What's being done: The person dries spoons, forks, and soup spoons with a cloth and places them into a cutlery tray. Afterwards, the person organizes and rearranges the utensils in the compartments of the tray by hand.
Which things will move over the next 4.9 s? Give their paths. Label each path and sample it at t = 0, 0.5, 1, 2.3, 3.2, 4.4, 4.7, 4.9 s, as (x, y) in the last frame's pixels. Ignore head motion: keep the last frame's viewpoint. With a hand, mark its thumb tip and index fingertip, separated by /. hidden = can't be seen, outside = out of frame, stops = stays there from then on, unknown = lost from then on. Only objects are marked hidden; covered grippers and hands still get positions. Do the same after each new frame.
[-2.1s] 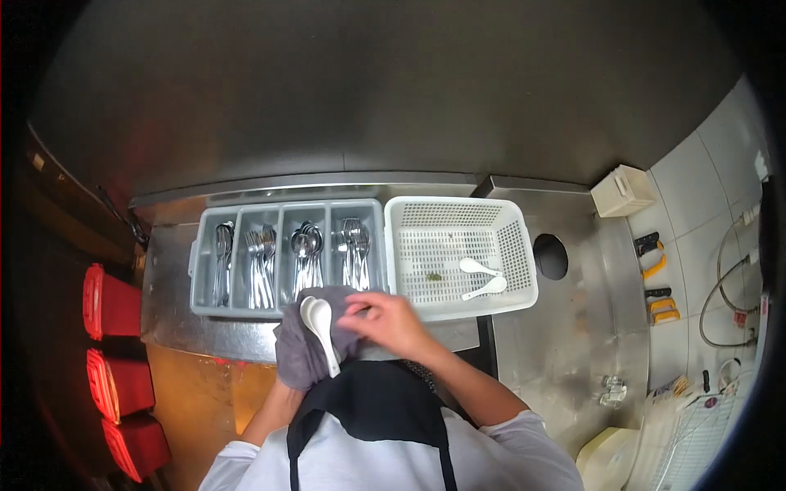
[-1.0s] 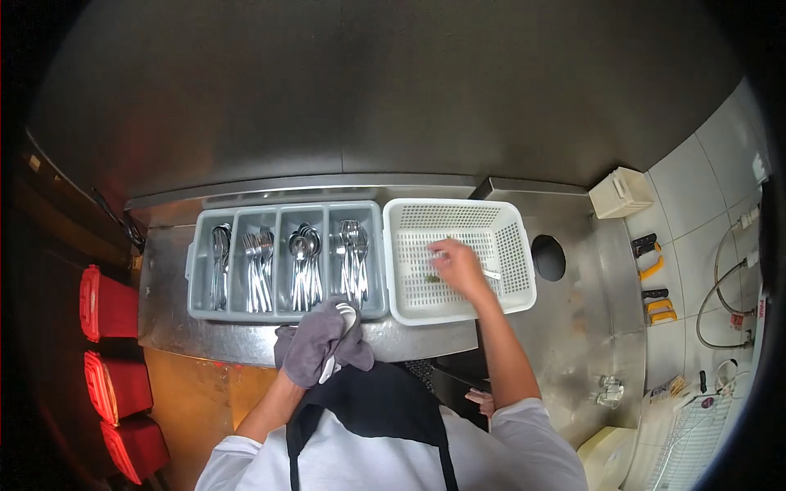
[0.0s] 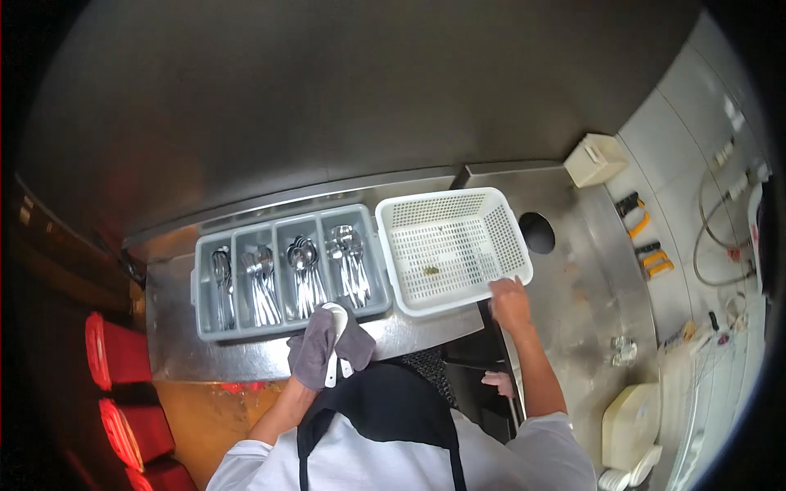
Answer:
gray-purple cloth: (322, 346) (361, 371) (368, 414) outside (276, 467) (308, 440) (333, 452) (319, 440)
white perforated plastic basket: (453, 249) (591, 431) outside outside (500, 322) (465, 257) stops
stack of white soup spoons: (335, 334) (365, 364) (373, 408) outside (298, 465) (228, 413) (325, 432) (332, 438)
left hand: (335, 326)/(334, 310) (387, 325)/(391, 315) (394, 388)/(397, 381) outside (305, 474)/(296, 470) (211, 409)/(225, 386) (328, 441)/(322, 429) (331, 431)/(322, 419)
right hand: (498, 302)/(491, 285) (575, 489)/(572, 479) outside outside (497, 398)/(502, 397) (414, 398)/(377, 399) (337, 448)/(320, 427) (331, 419)/(324, 404)

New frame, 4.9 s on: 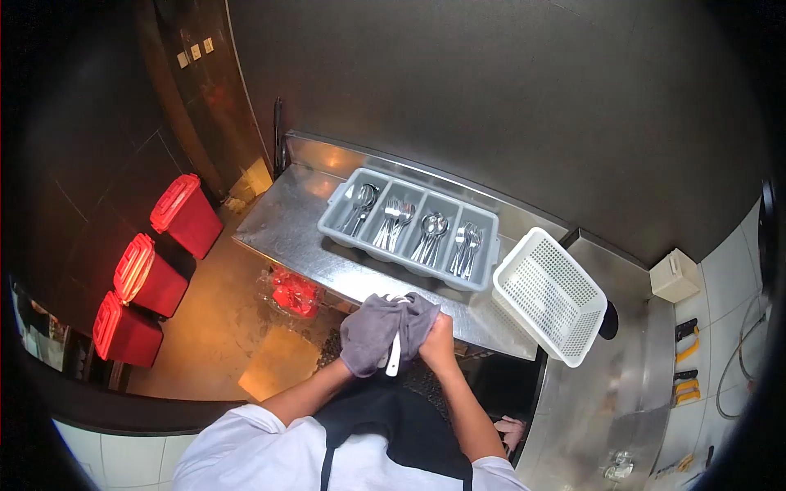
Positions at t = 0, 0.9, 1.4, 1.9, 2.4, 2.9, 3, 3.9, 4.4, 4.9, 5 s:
gray-purple cloth: (383, 331) (418, 279) (414, 272) (421, 271) (423, 278) (424, 280) (426, 278) (428, 274) (427, 280) (424, 275) (421, 276)
stack of white soup spoons: (395, 336) (446, 282) (430, 294) (444, 271) (445, 266) (451, 273) (448, 270) (444, 262) (447, 275) (443, 260) (440, 258)
left hand: (406, 323)/(405, 311) (437, 277)/(432, 274) (422, 266)/(418, 261) (431, 276)/(432, 274) (436, 278)/(434, 271) (445, 268)/(436, 250) (445, 273)/(439, 255) (441, 265)/(440, 261) (445, 274)/(444, 264) (442, 263)/(435, 256) (441, 265)/(433, 259)
right hand: (407, 320)/(411, 306) (450, 252)/(443, 254) (439, 256)/(438, 252) (454, 255)/(455, 247) (453, 260)/(452, 248) (466, 255)/(463, 250) (460, 255)/(458, 249) (460, 252)/(457, 246) (462, 252)/(459, 250) (444, 259)/(438, 257) (442, 262)/(435, 259)

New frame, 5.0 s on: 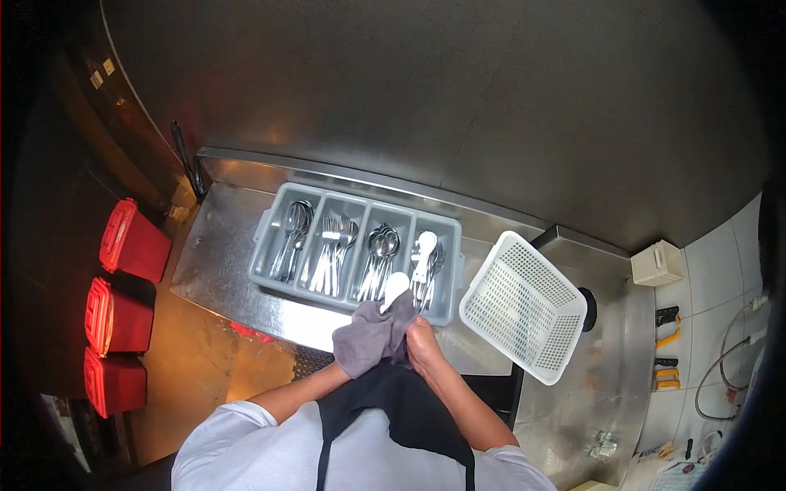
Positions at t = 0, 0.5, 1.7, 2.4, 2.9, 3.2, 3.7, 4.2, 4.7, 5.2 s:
gray-purple cloth: (373, 336) (378, 334) (384, 345) (354, 333) (202, 214) (227, 212) stops
stack of white soup spoons: (394, 291) (404, 302) (418, 315) (422, 260) stops
bunch of metal forks: (325, 253) (325, 253) (325, 253) (325, 253) (325, 253) (325, 253) (329, 248) (327, 249) (321, 243) (311, 245)
left hand: (394, 326)/(384, 314) (391, 330)/(392, 318) (401, 358)/(393, 343) (357, 337)/(355, 318) (196, 222)/(190, 213) (248, 241)/(239, 231) (332, 260)/(330, 256) (332, 251)/(330, 243) (327, 248)/(314, 223) (317, 243)/(312, 238)
right hand: (395, 315)/(387, 311) (416, 294)/(406, 291) (429, 301)/(425, 297) (371, 313)/(362, 306) (347, 322)/(347, 312) (398, 322)/(400, 321) (383, 323)/(385, 323) (397, 336)/(398, 335) (400, 329)/(399, 329) (362, 300)/(361, 299)

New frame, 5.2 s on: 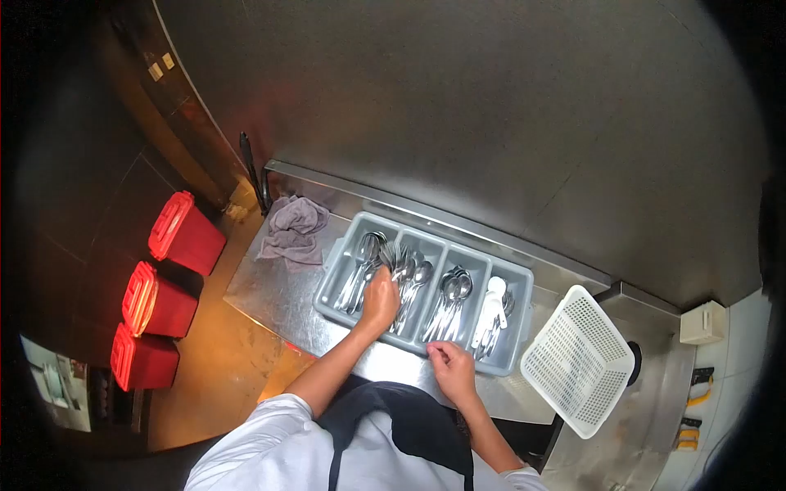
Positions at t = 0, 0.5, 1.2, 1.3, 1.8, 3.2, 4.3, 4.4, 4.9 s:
bunch of metal forks: (384, 281) (365, 294) (312, 299) (306, 303) (295, 288) (330, 281) (316, 296) (314, 296) (282, 303)
bunch of metal spoons: (411, 292) (411, 292) (411, 292) (411, 292) (405, 287) (407, 288) (333, 264) (326, 264) (282, 285)
single metal utensil: hidden (373, 293) (409, 293) (401, 287) hidden hidden hidden hidden hidden
left hand: (392, 282)/(387, 275) (373, 289)/(374, 285) (320, 281)/(325, 292) (316, 288)/(320, 300) (305, 280)/(310, 292) (343, 280)/(341, 275) (308, 273)/(327, 286) (308, 274)/(325, 284) (281, 276)/(294, 279)
right hand: (433, 349)/(432, 346) (375, 278)/(380, 288) (416, 266)/(425, 272) (403, 271)/(419, 275) (398, 272)/(398, 277) (390, 284)/(395, 285) (310, 274)/(329, 266) (305, 274)/(324, 266) (267, 312)/(272, 281)

